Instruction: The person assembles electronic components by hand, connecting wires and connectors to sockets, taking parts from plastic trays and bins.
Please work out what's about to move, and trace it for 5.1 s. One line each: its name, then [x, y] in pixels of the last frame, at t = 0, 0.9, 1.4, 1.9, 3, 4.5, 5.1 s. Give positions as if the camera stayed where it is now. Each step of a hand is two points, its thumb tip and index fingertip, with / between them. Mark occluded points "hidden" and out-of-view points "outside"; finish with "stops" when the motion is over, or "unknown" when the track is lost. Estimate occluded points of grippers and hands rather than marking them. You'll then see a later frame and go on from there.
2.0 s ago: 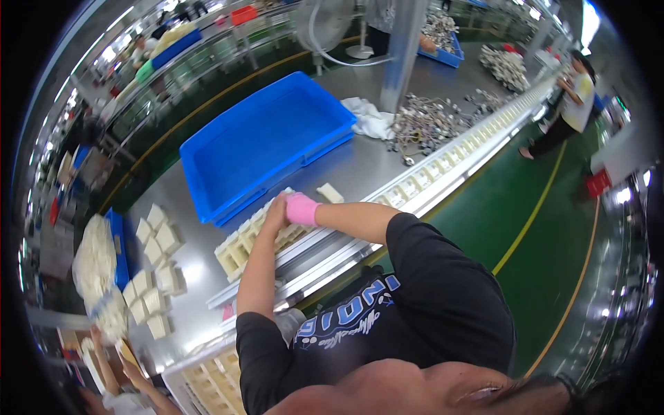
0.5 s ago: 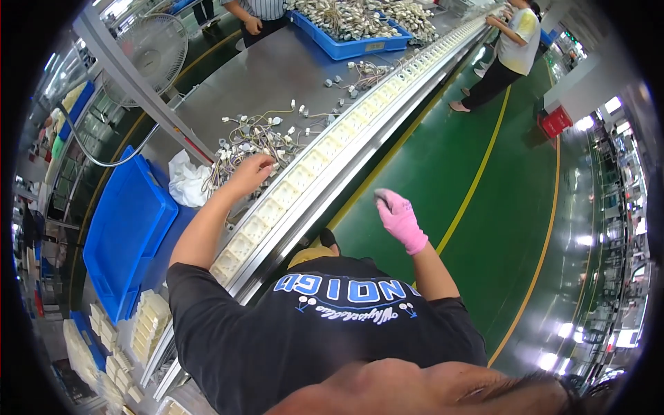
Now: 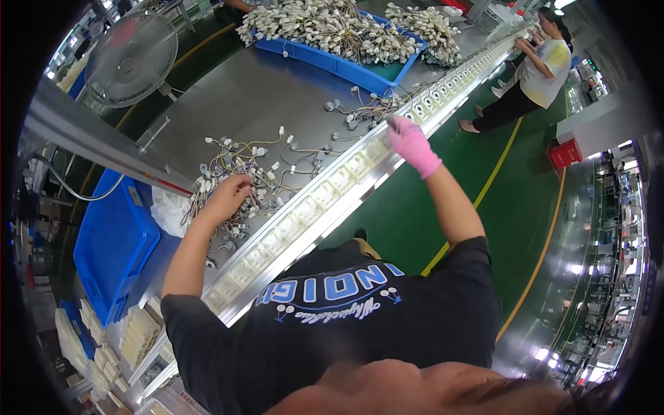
loose tangle of wired motors: [237, 185] [254, 188] [257, 197] [265, 197] [266, 194] [265, 194] [249, 199]
blue bin full of wired connectors: [337, 47] [337, 47] [337, 47] [337, 47] [256, 94] stops
left hand: [248, 189]/[249, 181] [252, 184]/[246, 174] [240, 165]/[219, 160] [254, 168]/[239, 158] [243, 173]/[234, 183] [255, 184]/[236, 180] [333, 112]/[309, 94]
right hand: [388, 127]/[386, 119] [333, 160]/[327, 155] [305, 157]/[298, 152] [324, 141]/[321, 141] [287, 114]/[283, 108] [324, 140]/[320, 136] [325, 83]/[312, 81]

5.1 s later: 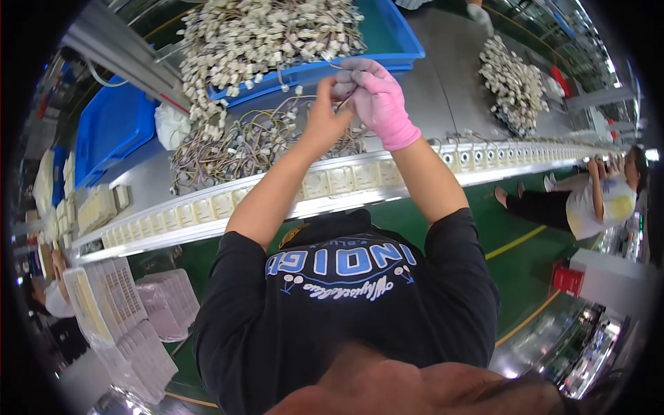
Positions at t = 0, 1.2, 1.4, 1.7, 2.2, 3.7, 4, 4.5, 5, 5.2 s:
small round motor with wires: [350, 95] [420, 129] [416, 147] [405, 158] [408, 164] [411, 164] [410, 164] [411, 163] stops
left hand: [354, 109]/[340, 78] [394, 119]/[393, 133] [400, 151]/[389, 153] [396, 165]/[393, 159] [395, 164]/[395, 156] [396, 163]/[393, 159] [398, 160]/[395, 156] [398, 159]/[395, 156] [400, 163]/[399, 156] [403, 163]/[403, 156]
right hand: [356, 75]/[344, 66] [415, 136]/[413, 120] [408, 157]/[407, 143] [403, 174]/[403, 162] [405, 170]/[404, 160] [411, 160]/[403, 149] [414, 160]/[408, 152] [410, 160]/[406, 151] [415, 158]/[417, 151] [413, 158]/[416, 152]

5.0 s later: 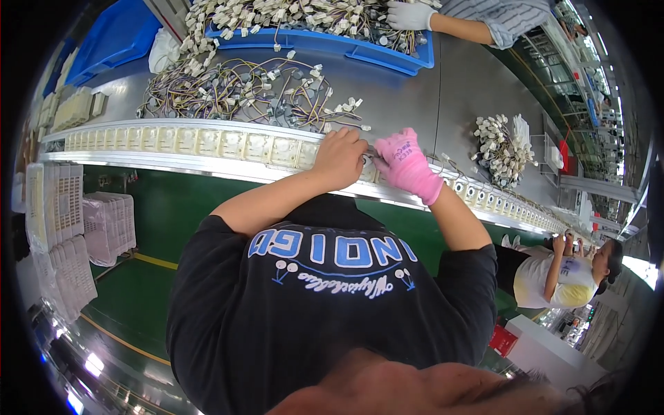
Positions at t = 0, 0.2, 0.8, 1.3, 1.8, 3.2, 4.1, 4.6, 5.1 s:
small round motor with wires: hidden hidden [345, 99] [321, 87] [352, 118] [335, 149] [338, 151] [344, 152] [346, 154]
left hand: [358, 158]/[361, 151] [361, 159]/[364, 152] [351, 127]/[353, 99] [322, 62]/[337, 82] [340, 103]/[332, 119] [333, 152]/[336, 143] [335, 149]/[335, 145] [337, 151]/[340, 145] [338, 155]/[340, 148]
right hand: [376, 159]/[381, 153] [375, 159]/[380, 154] [339, 96]/[341, 100] [363, 72]/[365, 68] [346, 124]/[349, 111] [343, 153]/[341, 133] [344, 155]/[347, 144] [356, 157]/[354, 151] [355, 149]/[360, 144]

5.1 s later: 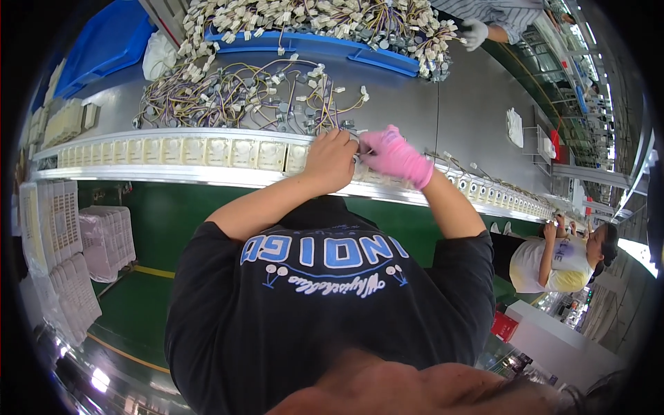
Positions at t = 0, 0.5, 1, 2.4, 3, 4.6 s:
small round motor with wires: hidden [358, 125] [359, 103] [335, 124] [327, 155] [337, 151]
left hand: [350, 159]/[352, 152] [350, 159]/[350, 153] [339, 138]/[340, 120] [328, 109]/[321, 124] [324, 155]/[320, 151] [330, 151]/[329, 145]
right hand: [366, 153]/[370, 147] [357, 127]/[359, 126] [342, 94]/[342, 101] [327, 134]/[331, 112] [332, 167]/[332, 150] [349, 155]/[347, 145]

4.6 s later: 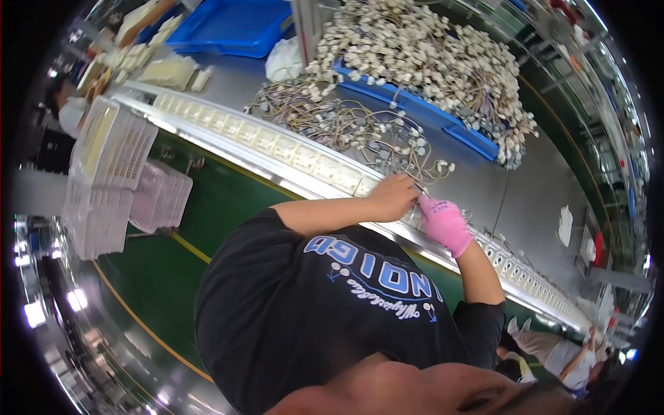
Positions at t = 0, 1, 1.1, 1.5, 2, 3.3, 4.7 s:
small round motor with wires: hidden hidden hidden hidden [430, 178] [414, 175] [387, 198]
left hand: [410, 204]/[411, 199] [410, 203]/[410, 198] [410, 203]/[410, 199] [407, 204]/[411, 199] [407, 207]/[410, 200] [409, 150]/[402, 168] [384, 195]/[389, 186]
right hand: [424, 212]/[425, 203] [421, 210]/[424, 203] [421, 210]/[423, 203] [421, 211]/[424, 207] [423, 188]/[426, 190] [414, 169]/[424, 160] [388, 204]/[390, 196]

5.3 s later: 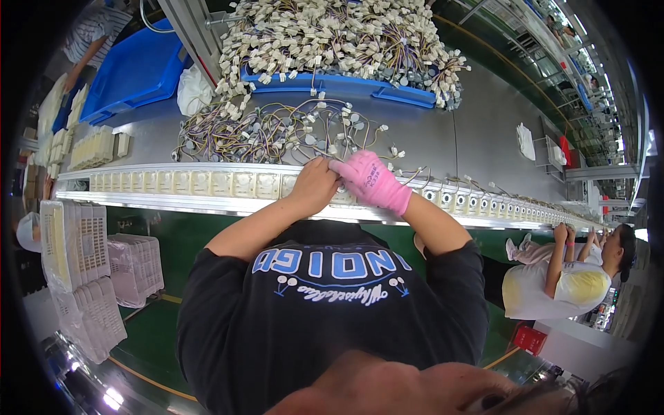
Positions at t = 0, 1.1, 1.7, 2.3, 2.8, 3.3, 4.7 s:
small round motor with wires: [339, 181] [348, 185] [351, 184] [352, 185] [354, 183] [349, 189] hidden
small round motor with wires: hidden hidden hidden hidden hidden [368, 141] [330, 164]
left hand: [338, 183]/[337, 174] [341, 178]/[340, 175] [344, 180]/[343, 174] [340, 182]/[341, 177] [343, 185]/[345, 176] [341, 185]/[344, 179] [322, 152]/[313, 160]
right hand: [347, 180]/[334, 162] [353, 181]/[353, 174] [354, 182]/[355, 174] [357, 183]/[359, 177] [359, 180]/[361, 172] [365, 142]/[370, 141] [325, 168]/[325, 154]

